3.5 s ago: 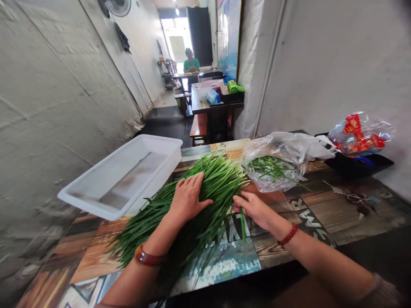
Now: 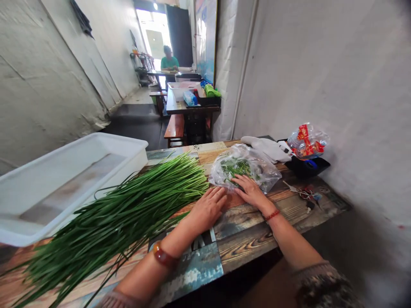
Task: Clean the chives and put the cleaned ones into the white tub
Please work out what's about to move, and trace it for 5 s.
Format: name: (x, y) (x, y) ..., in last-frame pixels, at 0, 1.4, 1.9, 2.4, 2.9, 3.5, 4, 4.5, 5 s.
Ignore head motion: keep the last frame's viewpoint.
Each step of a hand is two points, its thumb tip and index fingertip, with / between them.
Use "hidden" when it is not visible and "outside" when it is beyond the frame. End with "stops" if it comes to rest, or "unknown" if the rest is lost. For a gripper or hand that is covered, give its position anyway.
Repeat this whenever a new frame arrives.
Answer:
small bunch of chives: hidden hidden hidden (158, 227) (148, 242) (145, 242) (144, 237) (142, 239) (9, 246)
left hand: (222, 208)/(229, 197) (147, 225)/(149, 198) (205, 250)/(212, 240) (180, 213)/(187, 207) (179, 224)/(187, 220) (180, 216)/(177, 225) (182, 223)/(187, 221) (179, 220)/(180, 221) outside/(24, 236)
right hand: (237, 188)/(232, 179) (211, 216)/(206, 212) (204, 212)/(202, 212) (204, 210)/(204, 210) (196, 222)/(194, 221) (199, 181)/(198, 179) (201, 184)/(198, 185) (187, 209)/(188, 212) (192, 196)/(190, 196)

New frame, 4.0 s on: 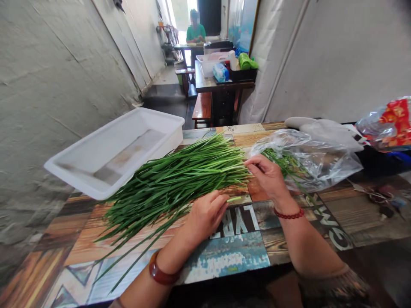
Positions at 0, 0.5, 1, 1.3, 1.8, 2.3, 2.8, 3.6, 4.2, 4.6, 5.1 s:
small bunch of chives: (189, 212) (187, 213) (88, 219) hidden (174, 183) (180, 168) (168, 163) (168, 163) (160, 166) (148, 169) (157, 191)
left hand: (226, 205)/(229, 203) (221, 200)/(221, 202) (64, 218)/(100, 209) unknown
right hand: (246, 166)/(242, 167) (231, 191)/(231, 195) (235, 178)/(231, 178) (235, 179)/(229, 179) (285, 191)/(268, 191) (271, 214)/(256, 204) (262, 195)/(256, 187) (245, 207)/(238, 202) (241, 233)/(235, 238) (288, 200)/(274, 183) (265, 167)/(259, 164)

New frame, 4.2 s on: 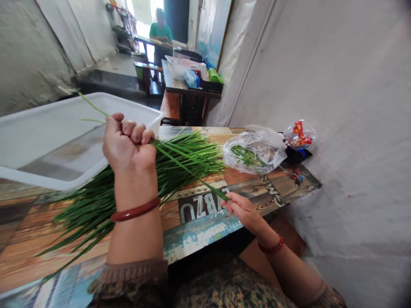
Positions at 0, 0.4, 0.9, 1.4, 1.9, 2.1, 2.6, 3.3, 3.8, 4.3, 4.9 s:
small bunch of chives: (161, 147) (156, 146) (178, 156) (189, 160) (212, 164) (209, 147) (186, 137) (183, 137) stops
left hand: (113, 117)/(118, 119) (102, 109)/(101, 111) (162, 106)/(166, 109) (207, 129)/(209, 134) (237, 160)/(230, 169) (224, 131)/(222, 139) (173, 113)/(175, 121) (161, 115)/(165, 120) (152, 116)/(157, 119) (150, 117)/(155, 121) (157, 114)/(161, 123)
right hand: (226, 203)/(221, 208) (256, 172)/(247, 162) (238, 156)/(234, 156) (234, 150)/(233, 150) (264, 138)/(260, 138) (256, 142)/(247, 140) (266, 146)/(253, 148) (255, 167)/(243, 161) (264, 167)/(257, 165) (261, 179)/(255, 179) (251, 182)/(244, 182)

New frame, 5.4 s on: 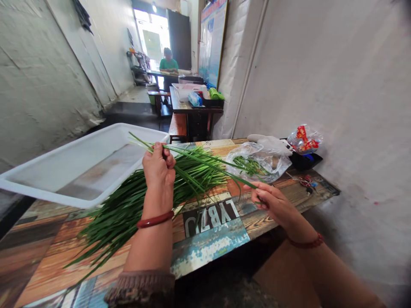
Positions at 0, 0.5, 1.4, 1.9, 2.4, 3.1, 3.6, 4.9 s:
small bunch of chives: (180, 160) (180, 159) (176, 156) (175, 156) (173, 164) (168, 180) (182, 180) (184, 162)
left hand: (161, 139)/(163, 145) (162, 141)/(166, 146) (153, 138)/(156, 146) (151, 137)/(155, 145) unknown
right hand: (254, 190)/(244, 189) (252, 189)/(245, 181) (250, 182)/(246, 185) (255, 179)/(248, 178) (258, 160)/(252, 157) (221, 165)/(218, 164) (244, 145)/(242, 145) (246, 155)/(237, 158)

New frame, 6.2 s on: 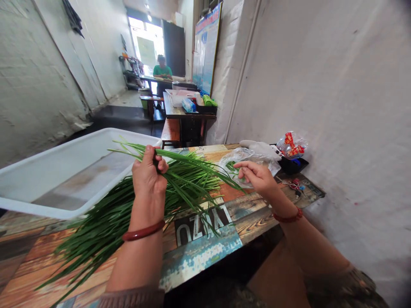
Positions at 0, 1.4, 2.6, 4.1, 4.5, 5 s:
small bunch of chives: (173, 167) (174, 168) (182, 178) (67, 191) stops
left hand: (153, 142)/(157, 150) (148, 147)/(155, 150) (171, 145)/(173, 151) (176, 155)/(175, 154) (200, 185)/(197, 187) (206, 171)/(204, 175)
right hand: (240, 169)/(232, 169) (235, 187)/(231, 197) (238, 181)/(233, 180) (228, 200)/(224, 199) stops

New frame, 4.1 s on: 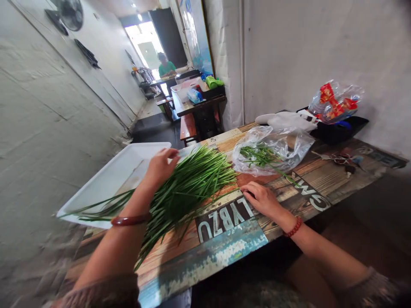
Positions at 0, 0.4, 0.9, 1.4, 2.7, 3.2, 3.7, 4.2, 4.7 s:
single chive stalk: hidden hidden hidden (215, 170) (215, 176) (213, 183) (211, 186) (209, 183) (214, 183)
left hand: (179, 159)/(178, 157) (208, 184)/(207, 186) (214, 167)/(214, 171) (222, 170)/(220, 170) (220, 175)/(220, 182) (219, 183)/(220, 191) (216, 185)/(219, 190) (213, 181)/(216, 186) (218, 183)/(221, 189)
right hand: (245, 193)/(241, 192) (246, 194)/(241, 193) (245, 192)/(241, 192) (242, 168)/(237, 168) (224, 163)/(223, 166) (226, 164)/(223, 166) (219, 175)/(221, 179) (233, 154)/(231, 164) (224, 165)/(226, 172)

